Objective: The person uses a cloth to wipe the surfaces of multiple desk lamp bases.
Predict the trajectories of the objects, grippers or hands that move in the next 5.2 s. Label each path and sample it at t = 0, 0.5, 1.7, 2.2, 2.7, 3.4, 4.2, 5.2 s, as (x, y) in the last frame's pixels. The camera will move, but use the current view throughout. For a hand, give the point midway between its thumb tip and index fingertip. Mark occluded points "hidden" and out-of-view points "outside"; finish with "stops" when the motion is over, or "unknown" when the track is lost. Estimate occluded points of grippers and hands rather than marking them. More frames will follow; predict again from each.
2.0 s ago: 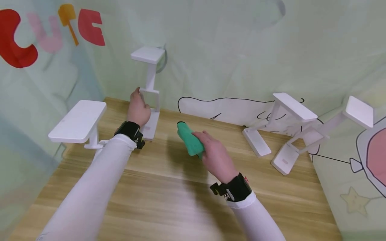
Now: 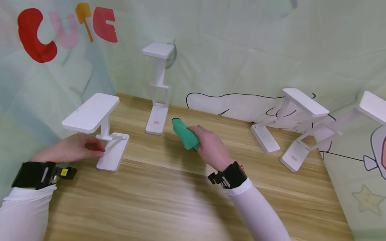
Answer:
green cleaning cloth with black edge: (186, 135) (189, 135) (210, 135) (217, 134) (213, 136) (194, 138) (196, 147) (204, 141)
short white folding desk lamp: (105, 131) (106, 130) (147, 133) (178, 130) (196, 121) (200, 118) stops
left hand: (111, 151) (114, 135) (153, 140) (179, 137) (198, 128) (201, 125) stops
right hand: (199, 135) (202, 135) (221, 135) (230, 135) (224, 137) (192, 140) (197, 153) (206, 147)

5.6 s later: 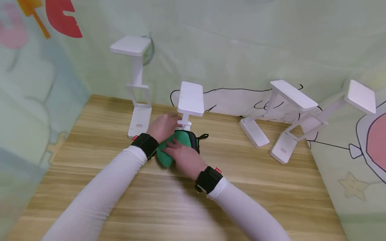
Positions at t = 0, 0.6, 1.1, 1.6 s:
green cleaning cloth with black edge: (177, 146) (182, 137) (183, 149) (178, 137)
right hand: (173, 152) (179, 141) (179, 155) (175, 141)

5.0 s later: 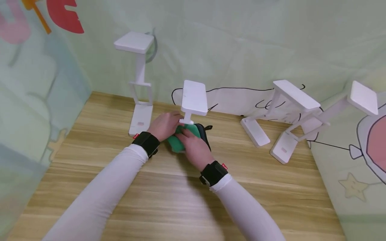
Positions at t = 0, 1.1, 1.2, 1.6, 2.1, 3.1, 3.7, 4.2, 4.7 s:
green cleaning cloth with black edge: (186, 137) (181, 137) (182, 136) (190, 137) (186, 147) (188, 138) (185, 150) (181, 137) (187, 137)
right hand: (185, 139) (180, 140) (181, 138) (193, 141) (187, 153) (189, 143) (185, 156) (180, 138) (189, 140)

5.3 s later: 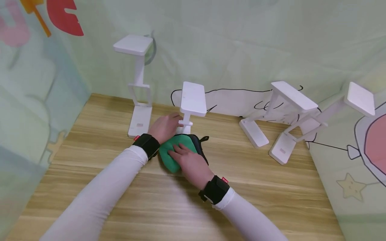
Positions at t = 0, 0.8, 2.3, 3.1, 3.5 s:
green cleaning cloth with black edge: (179, 149) (185, 137) (183, 145) (187, 142) (205, 136)
short white folding desk lamp: (186, 118) (186, 118) (175, 102) stops
left hand: (187, 123) (187, 123) (177, 108) (174, 112) (173, 122)
right hand: (180, 154) (183, 141) (195, 147) (200, 143) (216, 132)

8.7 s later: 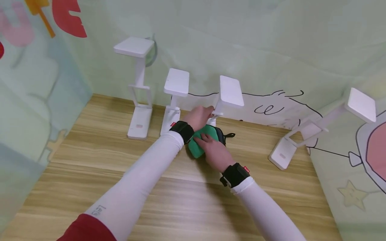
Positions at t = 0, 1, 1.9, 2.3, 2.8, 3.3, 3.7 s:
green cleaning cloth with black edge: (204, 139) (214, 140) (205, 131) (208, 131) (215, 137) (206, 144) (203, 137)
right hand: (205, 142) (218, 145) (204, 136) (208, 132) (220, 142) (209, 149) (204, 140)

